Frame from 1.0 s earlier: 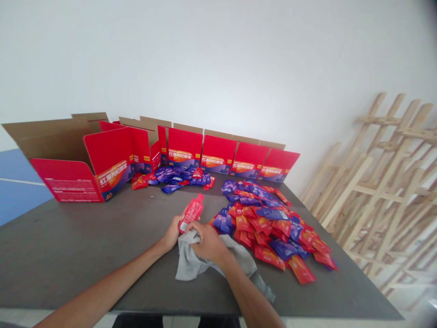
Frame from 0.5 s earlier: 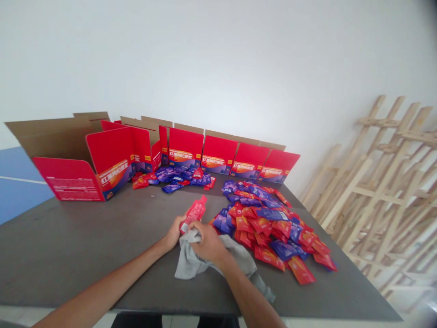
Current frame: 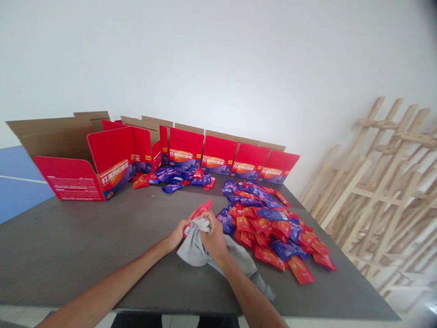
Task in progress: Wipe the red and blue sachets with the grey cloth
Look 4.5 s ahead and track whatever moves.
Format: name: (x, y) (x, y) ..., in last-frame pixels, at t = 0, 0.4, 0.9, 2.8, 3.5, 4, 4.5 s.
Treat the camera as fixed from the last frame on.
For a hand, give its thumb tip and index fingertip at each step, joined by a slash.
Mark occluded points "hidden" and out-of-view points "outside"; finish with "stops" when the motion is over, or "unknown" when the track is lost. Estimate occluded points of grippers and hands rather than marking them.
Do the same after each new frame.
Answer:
grey cloth: (197, 248) (194, 250) (202, 238) hidden (193, 257) (198, 246) (195, 257)
red sachet: (199, 214) (185, 204) (209, 212) (239, 197) hidden hidden hidden
blue sachet: (171, 189) (171, 189) (171, 189) (171, 189) (173, 189) (204, 215) (197, 210)
left hand: (194, 219)/(197, 224) (191, 208)/(188, 200) (203, 223)/(209, 218) (240, 196)/(244, 195) (177, 193)/(174, 186) (197, 223)/(209, 216) (192, 216)/(203, 210)
right hand: (204, 229)/(199, 221) (199, 233)/(194, 226) (211, 222)/(207, 214) unknown

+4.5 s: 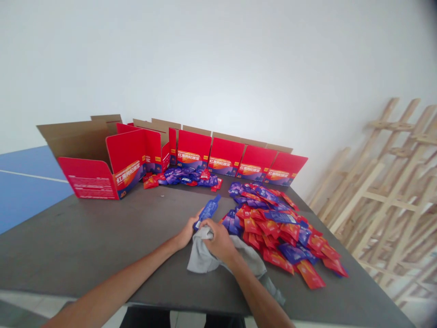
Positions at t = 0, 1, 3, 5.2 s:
grey cloth: (204, 256) (205, 251) (239, 254) (204, 256)
blue sachet: (208, 210) (202, 208) (262, 197) hidden
left hand: (201, 216)/(211, 211) (205, 217)/(205, 206) (267, 200)/(268, 196) unknown

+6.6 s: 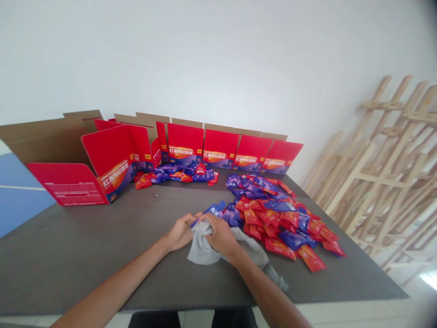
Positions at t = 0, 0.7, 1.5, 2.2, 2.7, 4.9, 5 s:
grey cloth: (206, 248) (206, 244) (200, 230) (205, 229) (198, 233) (224, 231) (224, 229)
blue sachet: (212, 213) (206, 207) (202, 201) (194, 205) (194, 204) (249, 188) hidden
left hand: (201, 218)/(203, 220) (199, 212)/(203, 208) (195, 209)/(200, 210) (195, 210)/(192, 198) (193, 208)/(198, 206) (240, 182)/(244, 181) (224, 180)/(228, 180)
right hand: (209, 232)/(199, 223) (198, 227)/(188, 220) (203, 215)/(193, 206) (205, 210)/(200, 204) (203, 217)/(193, 208) (184, 237)/(182, 228) (184, 237)/(179, 228)

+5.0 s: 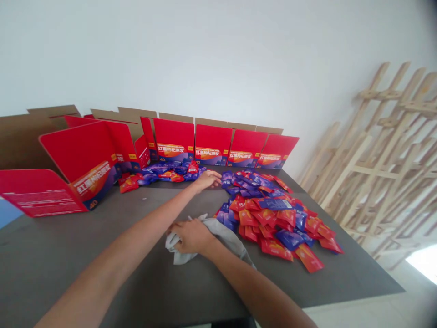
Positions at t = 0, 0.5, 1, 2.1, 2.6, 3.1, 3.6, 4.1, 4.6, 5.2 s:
grey cloth: (217, 232) (216, 232) (217, 233) (191, 244) (192, 238) (188, 246) (189, 247) (188, 250) (187, 252) (215, 236)
blue sachet: hidden (154, 170) (154, 169) (183, 208) (183, 211) (173, 206) (178, 210) (179, 207) (180, 208) (179, 190)
left hand: (217, 179)/(221, 178) (162, 183)/(165, 177) (160, 176)/(161, 174) (180, 207)/(189, 207) (182, 209)/(189, 209) (179, 206)/(179, 198) (177, 204)/(187, 201) (176, 205)/(186, 199) (177, 205)/(186, 199) (175, 182)/(180, 180)
right hand: (173, 244)/(168, 234) (173, 244)/(167, 235) (174, 243)/(167, 234) (186, 226)/(178, 218) (193, 220)/(184, 211) (185, 229)/(173, 220) (183, 229)/(172, 222) (177, 238)/(167, 229) (176, 239)/(168, 232) (169, 246)/(164, 240)

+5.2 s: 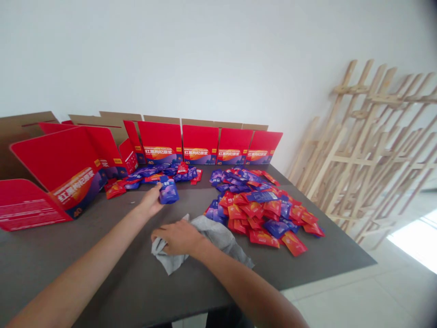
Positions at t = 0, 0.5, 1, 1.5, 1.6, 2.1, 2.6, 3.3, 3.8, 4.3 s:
grey cloth: (206, 233) (210, 235) (214, 237) (206, 235) (206, 235) (207, 235) (206, 235) (204, 235) (177, 247) (182, 224)
blue sachet: (168, 191) (242, 175) hidden hidden hidden hidden hidden hidden hidden hidden
blue sachet: (132, 185) (132, 185) (132, 185) (134, 184) (134, 183) (135, 182) (132, 183) (147, 203) (169, 202) (168, 221)
left hand: (164, 184)/(168, 182) (247, 174)/(251, 173) (234, 175)/(235, 173) (139, 189)/(133, 183) (134, 189)/(126, 184) (140, 187)/(140, 185) (135, 186)/(133, 186) (153, 201)/(132, 193) (170, 206)/(172, 196) (173, 213)/(173, 216)

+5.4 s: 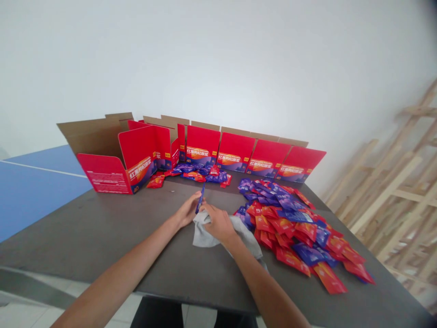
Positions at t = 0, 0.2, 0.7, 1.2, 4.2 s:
grey cloth: (208, 233) (206, 234) (210, 222) (207, 230) (233, 235)
blue sachet: (200, 201) (197, 198) (210, 201) (212, 199) hidden
left hand: (202, 195)/(204, 196) (202, 195)/(202, 192) (210, 202)/(219, 207) (206, 197)/(217, 201) (203, 176)/(205, 176)
right hand: (206, 221)/(199, 212) (207, 222)/(198, 213) (218, 210)/(212, 201) (211, 216)/(205, 207) (195, 238)/(195, 232)

